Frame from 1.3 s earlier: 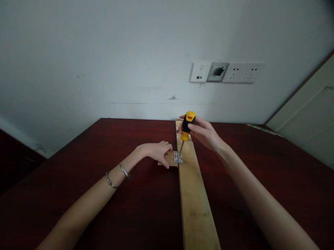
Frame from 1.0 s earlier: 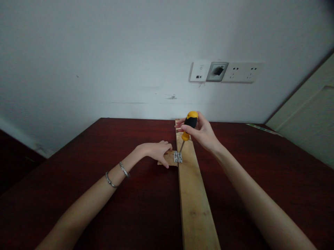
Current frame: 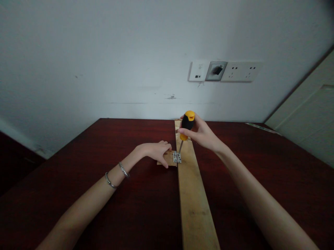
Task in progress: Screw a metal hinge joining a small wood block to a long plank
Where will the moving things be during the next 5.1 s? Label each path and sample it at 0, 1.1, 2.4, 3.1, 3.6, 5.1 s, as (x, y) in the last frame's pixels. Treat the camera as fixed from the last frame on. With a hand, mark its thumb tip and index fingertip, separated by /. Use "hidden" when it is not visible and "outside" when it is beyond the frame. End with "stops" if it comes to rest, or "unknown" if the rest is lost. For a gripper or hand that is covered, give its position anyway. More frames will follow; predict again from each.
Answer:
right hand: (179, 130)/(182, 121) (190, 124)/(185, 112) (182, 129)/(183, 118) (181, 128)/(183, 116) (185, 132)/(184, 122) (189, 123)/(184, 109)

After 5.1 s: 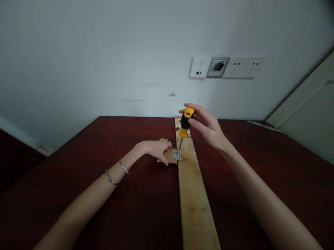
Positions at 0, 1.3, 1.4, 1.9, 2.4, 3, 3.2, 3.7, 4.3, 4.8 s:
right hand: (190, 121)/(185, 106) (185, 127)/(181, 114) (184, 127)/(183, 115) (185, 128)/(180, 114) (183, 129)/(181, 114) (181, 130)/(183, 114) (186, 128)/(182, 114) (181, 130)/(183, 121) (178, 129)/(188, 122) (188, 129)/(182, 111)

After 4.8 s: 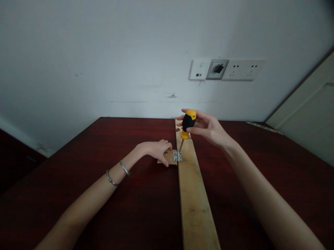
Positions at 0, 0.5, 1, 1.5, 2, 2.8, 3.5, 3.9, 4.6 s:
right hand: (188, 130)/(183, 113) (179, 126)/(182, 117) (182, 127)/(187, 119) (183, 127)/(181, 118) (181, 127)/(184, 112) (180, 133)/(188, 121) (186, 131)/(184, 118) (180, 132)/(181, 115) (184, 130)/(184, 114)

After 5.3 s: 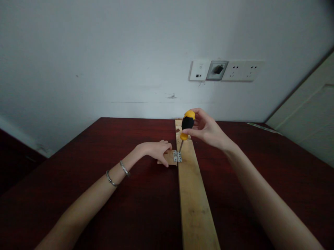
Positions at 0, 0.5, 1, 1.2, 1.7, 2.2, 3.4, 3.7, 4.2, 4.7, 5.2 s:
right hand: (183, 132)/(187, 118) (188, 130)/(185, 120) (183, 132)/(183, 120) (187, 132)/(183, 116) (185, 129)/(184, 115) (180, 130)/(185, 115) (183, 124)/(183, 114) (183, 125)/(182, 113) (184, 126)/(181, 111) (180, 127)/(184, 116) (185, 128)/(182, 110)

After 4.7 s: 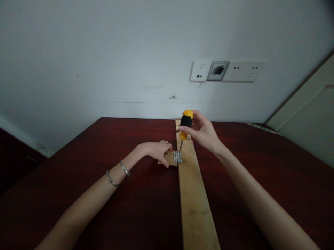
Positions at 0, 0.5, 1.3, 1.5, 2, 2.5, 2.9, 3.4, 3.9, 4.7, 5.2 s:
right hand: (180, 128)/(185, 117) (186, 128)/(182, 110) (183, 126)/(180, 115) (181, 128)/(188, 120) (184, 127)/(180, 116) (183, 128)/(182, 114) (181, 130)/(187, 120) (186, 130)/(181, 112) (179, 129)/(185, 121) (182, 127)/(188, 118) (185, 127)/(182, 112)

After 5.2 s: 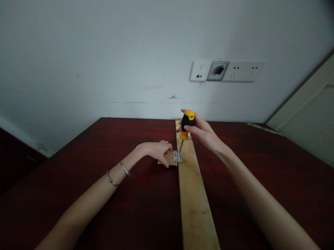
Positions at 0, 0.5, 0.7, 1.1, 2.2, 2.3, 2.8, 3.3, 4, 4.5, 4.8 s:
right hand: (184, 127)/(182, 112) (181, 129)/(185, 119) (183, 126)/(186, 112) (186, 126)/(183, 114) (182, 128)/(190, 118) (182, 126)/(186, 114) (186, 129)/(183, 115) (184, 127)/(184, 115) (186, 132)/(184, 118) (183, 125)/(186, 114) (189, 129)/(183, 111)

